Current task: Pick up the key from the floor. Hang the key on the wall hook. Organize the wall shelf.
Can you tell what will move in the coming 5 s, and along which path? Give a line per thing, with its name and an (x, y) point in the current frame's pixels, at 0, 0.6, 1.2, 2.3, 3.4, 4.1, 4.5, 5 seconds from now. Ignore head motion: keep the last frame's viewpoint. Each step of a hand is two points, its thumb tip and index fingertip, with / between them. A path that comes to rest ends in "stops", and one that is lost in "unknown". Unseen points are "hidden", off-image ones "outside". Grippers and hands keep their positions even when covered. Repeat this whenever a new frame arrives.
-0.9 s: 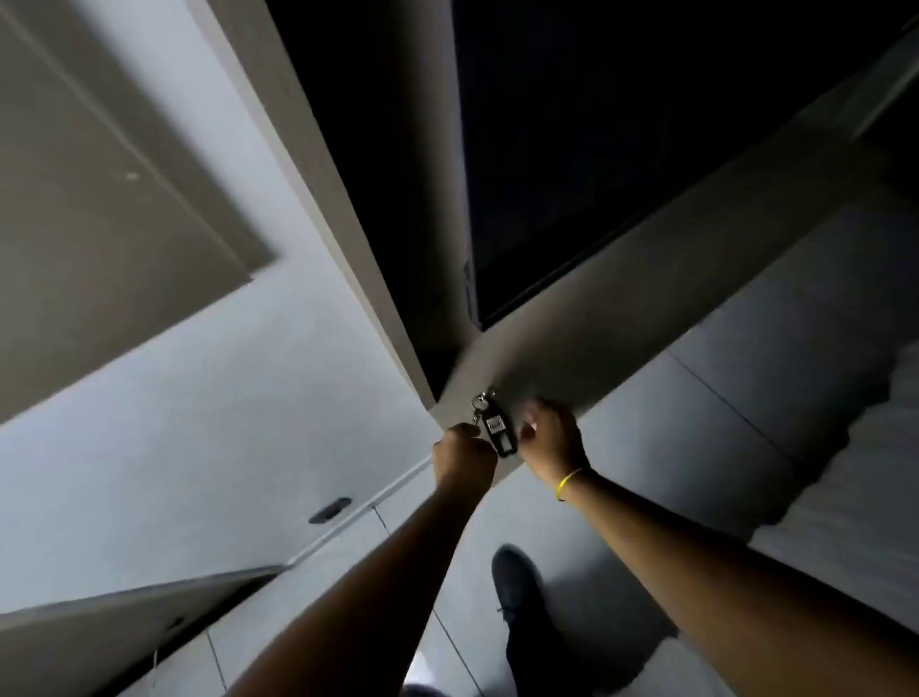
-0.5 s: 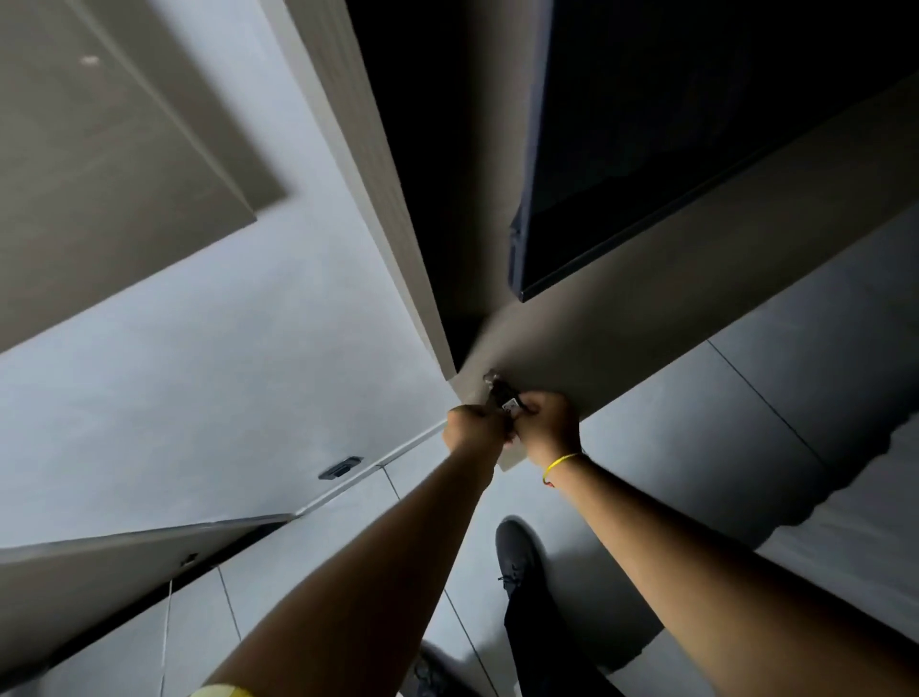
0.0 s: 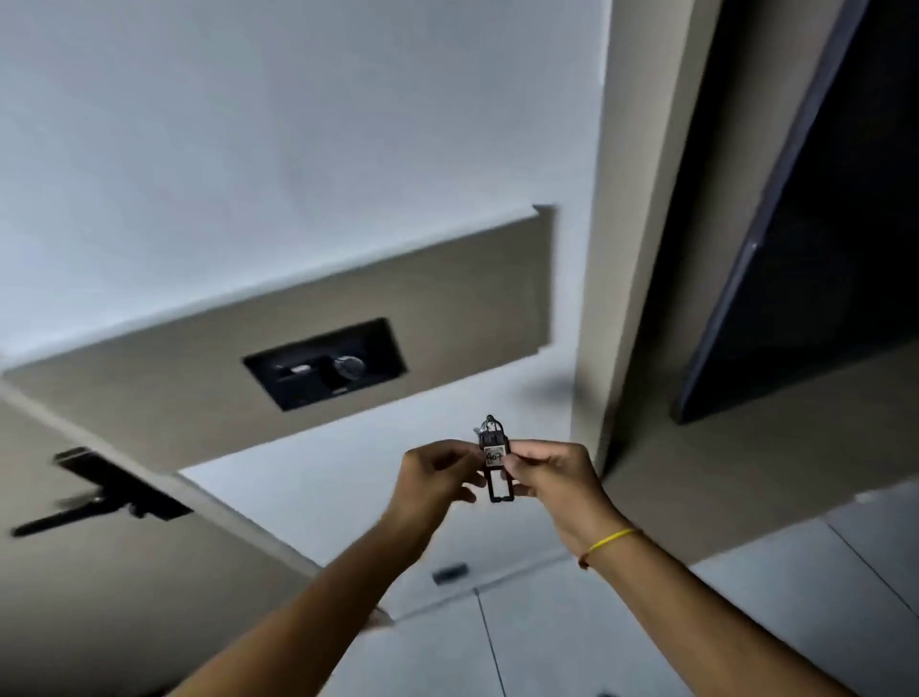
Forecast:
key with black tag and white label: (495, 457) (216, 273) (233, 275) (231, 278) (278, 356) stops
left hand: (477, 464)/(485, 468) (172, 282)/(192, 272) (203, 280)/(216, 282) (207, 282)/(217, 283) (253, 358)/(263, 349) (131, 378)/(133, 324) (135, 399)/(101, 330) (141, 398)/(103, 326)
right hand: (507, 465)/(489, 456) (244, 273)/(241, 258) (257, 272)/(251, 258) (268, 275)/(249, 260) (317, 357)/(305, 350) (392, 316)/(383, 271) (412, 306)/(402, 254) (410, 303)/(407, 244)

